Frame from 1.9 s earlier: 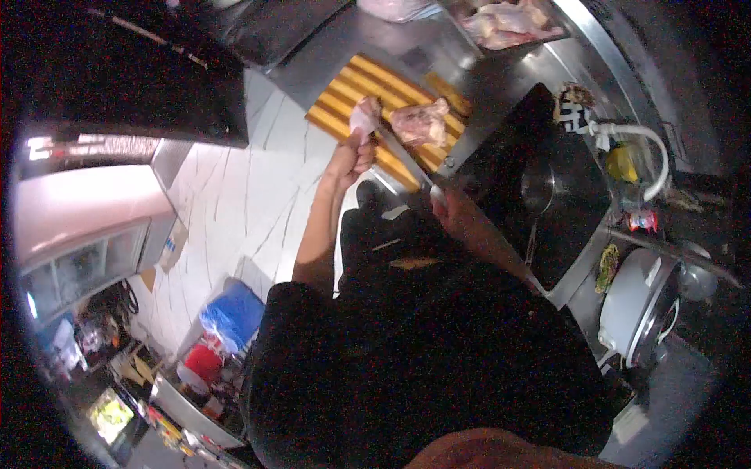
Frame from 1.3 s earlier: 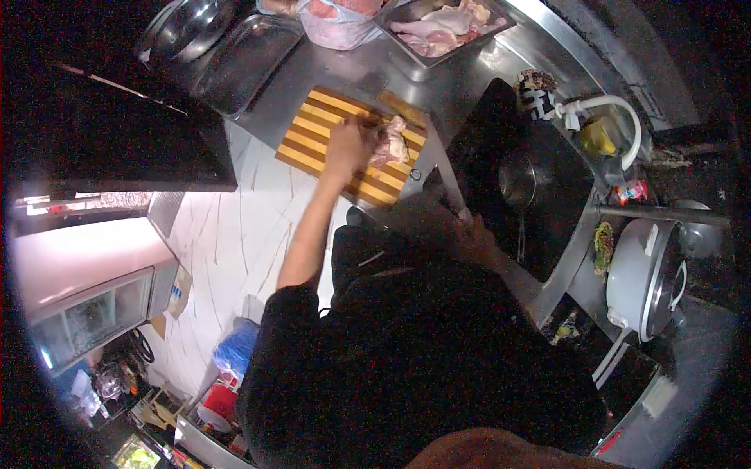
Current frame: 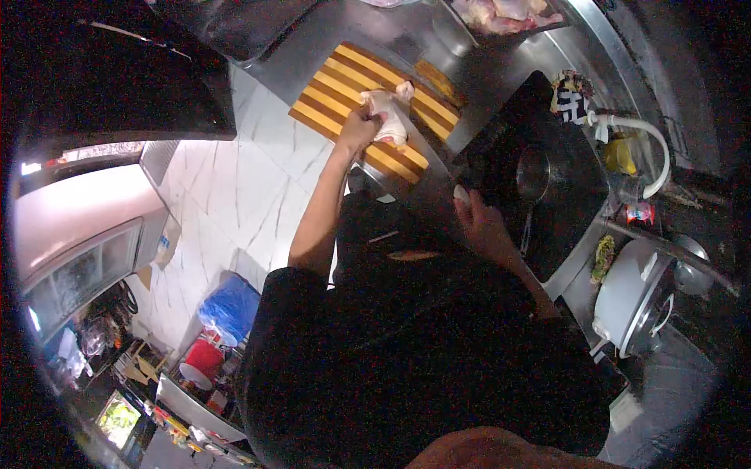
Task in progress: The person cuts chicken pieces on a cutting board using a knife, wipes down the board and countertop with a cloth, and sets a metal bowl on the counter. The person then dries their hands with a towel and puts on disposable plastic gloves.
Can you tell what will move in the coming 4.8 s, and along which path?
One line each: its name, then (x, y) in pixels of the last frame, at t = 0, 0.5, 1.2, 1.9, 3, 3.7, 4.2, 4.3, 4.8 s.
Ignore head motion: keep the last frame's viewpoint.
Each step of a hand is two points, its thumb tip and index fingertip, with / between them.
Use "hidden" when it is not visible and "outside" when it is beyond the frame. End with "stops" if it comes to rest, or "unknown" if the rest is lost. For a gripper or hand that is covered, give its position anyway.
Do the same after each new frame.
raw chicken thigh: (391, 114) (391, 115) (391, 117) (519, 18) hidden hidden hidden hidden hidden
white-handled kitchen knife: (437, 159) (392, 94) (426, 146) (514, 174) (462, 156) (529, 191) (579, 242) (581, 243) (567, 233)
striped wooden cutting board: (374, 114) (374, 114) (374, 114) (374, 114) (393, 132) (480, 188) (557, 154) (581, 139) (560, 126)
left hand: (383, 113)/(383, 116) (382, 114)/(378, 111) (384, 116)/(382, 114) outside (337, 86)/(311, 95) (480, 149)/(470, 125) (605, 150)/(605, 123) (618, 122)/(616, 95) (543, 126)/(549, 116)
right hand: (458, 207)/(469, 194) (414, 121)/(425, 120) (447, 182)/(452, 175) (503, 234)/(514, 222) (443, 181)/(461, 161) (505, 218)/(527, 209) (572, 251)/(573, 244) (568, 253)/(574, 247) (556, 252)/(565, 243)

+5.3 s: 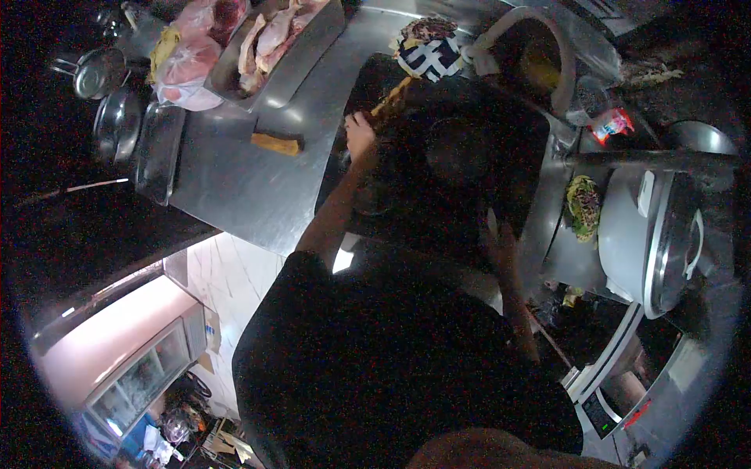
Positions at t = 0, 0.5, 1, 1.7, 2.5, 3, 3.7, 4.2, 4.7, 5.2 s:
white-handled kitchen knife: (489, 202) (430, 154) (459, 150) (485, 140) (502, 203) hidden hidden hidden hidden hidden
wooden-handled cleaver: (270, 142) (270, 142) (270, 142) (270, 142) (270, 142) (269, 144) (360, 98) (519, 133) (512, 148) (517, 156)
left hand: (371, 127)/(363, 117) (439, 153)/(441, 147) (476, 149)/(483, 150) (494, 147)/(501, 150) (382, 169)/(376, 145) (283, 147)/(284, 131) (363, 129)/(358, 77) (517, 154)/(529, 132) (490, 174)/(490, 150) (497, 173)/(503, 147)
right hand: (486, 234)/(501, 223) (489, 98)/(490, 89) (493, 114)/(499, 102) (493, 187)/(505, 167) (535, 222)/(559, 197) unknown

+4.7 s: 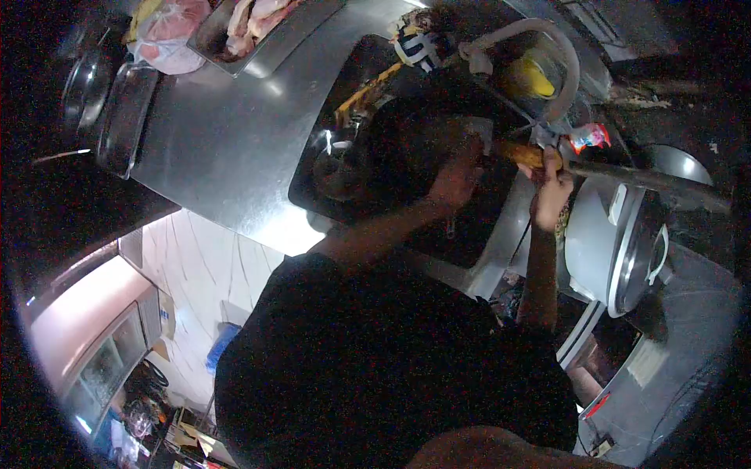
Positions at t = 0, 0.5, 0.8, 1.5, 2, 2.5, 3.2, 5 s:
wooden-handled cleaver: (502, 148) (509, 156) (517, 152) (517, 137) (451, 134) (448, 148) (515, 201) hidden
left hand: (476, 170)/(478, 146) (486, 169)/(495, 145) (483, 150)/(491, 135) (505, 154)/(512, 139) (439, 158)/(437, 139) (413, 175)/(419, 147) (352, 197)/(365, 180) unknown
right hand: (548, 153)/(546, 150) (563, 161)/(557, 158) (554, 160)/(564, 149) (537, 147)/(533, 132) (482, 82)/(479, 72) (488, 148)/(485, 135) (535, 198)/(558, 182) unknown

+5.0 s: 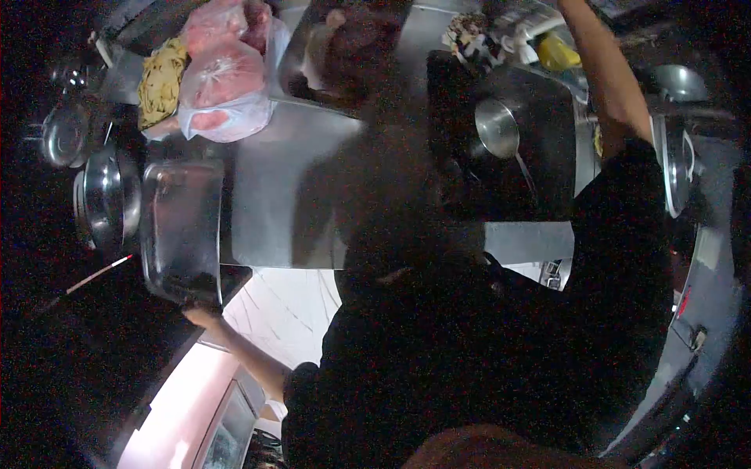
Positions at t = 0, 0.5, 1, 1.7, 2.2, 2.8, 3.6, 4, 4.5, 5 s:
shallow rectangular metal tray: hidden (254, 206) (525, 153) (487, 155) (478, 151) (486, 152) (498, 155) stops
patterned yellow-brown wiping cloth: (467, 30) (467, 30) (467, 30) (467, 30) (461, 34) (498, 103) (320, 259) (152, 263) (157, 227) (443, 173)

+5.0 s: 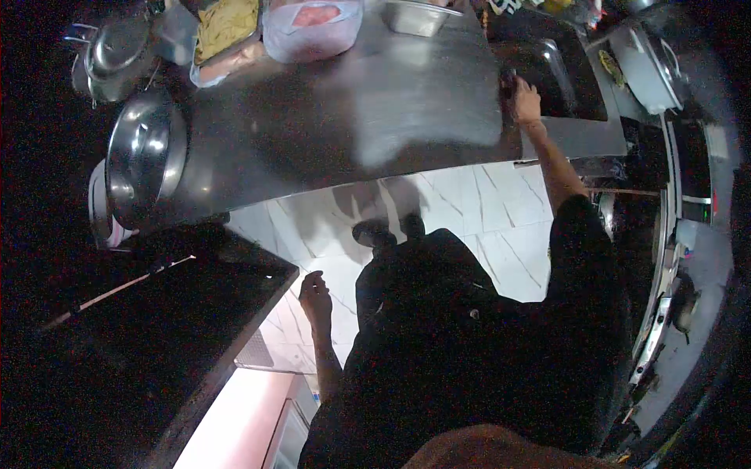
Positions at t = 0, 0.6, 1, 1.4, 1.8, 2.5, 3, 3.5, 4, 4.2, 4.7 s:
patterned yellow-brown wiping cloth: (512, 87) (224, 126) (415, 58) (389, 93) (484, 67) (488, 82) (510, 100) (535, 106) (519, 127) (521, 73) outside
large round metal bowl: (146, 158) (146, 158) (146, 158) (146, 158) (159, 154) (231, 135) outside (636, 12) (347, 30) (254, 155) (269, 178)
left hand: (314, 279)/(317, 274) (288, 266)/(289, 260) (278, 242)/(278, 236) (212, 180)/(188, 170) (194, 164)/(186, 154) (216, 210)/(189, 209) (260, 14)/outside unknown
right hand: (506, 93)/(504, 80) (216, 148)/(214, 139) (399, 59)/(391, 47) (392, 83)/(387, 67) (478, 72)/(480, 51) (501, 96)/(501, 70) (534, 114)/(544, 93) (569, 118)/(575, 107) (554, 113)/(550, 109) (550, 72)/(550, 61) (507, 37)/(495, 26)

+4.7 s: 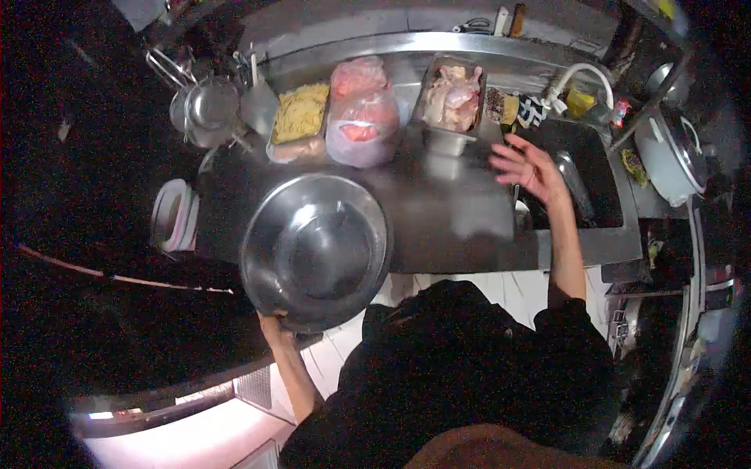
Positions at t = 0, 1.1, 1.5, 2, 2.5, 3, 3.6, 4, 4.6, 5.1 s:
large round metal bowl: (316, 250) (385, 230) stops
green patterned hand towel: hidden hidden hidden outside outside (356, 274) outside outside outside outside
left hand: (280, 309)/(267, 294) (395, 238)/(397, 217) (405, 141)/(390, 107) (188, 4)/outside outside (279, 229)/(339, 205) (529, 447)/(541, 436) outside (473, 447)/(471, 464) outside
right hand: (505, 161)/(500, 149) (511, 403)/(514, 401) (492, 424)/(493, 424) (493, 362)/(502, 356) (479, 359)/(493, 351) (553, 426)/(579, 353) outside/(529, 463) (496, 415)/(507, 412) (500, 464)/(498, 448) outside/(525, 458)

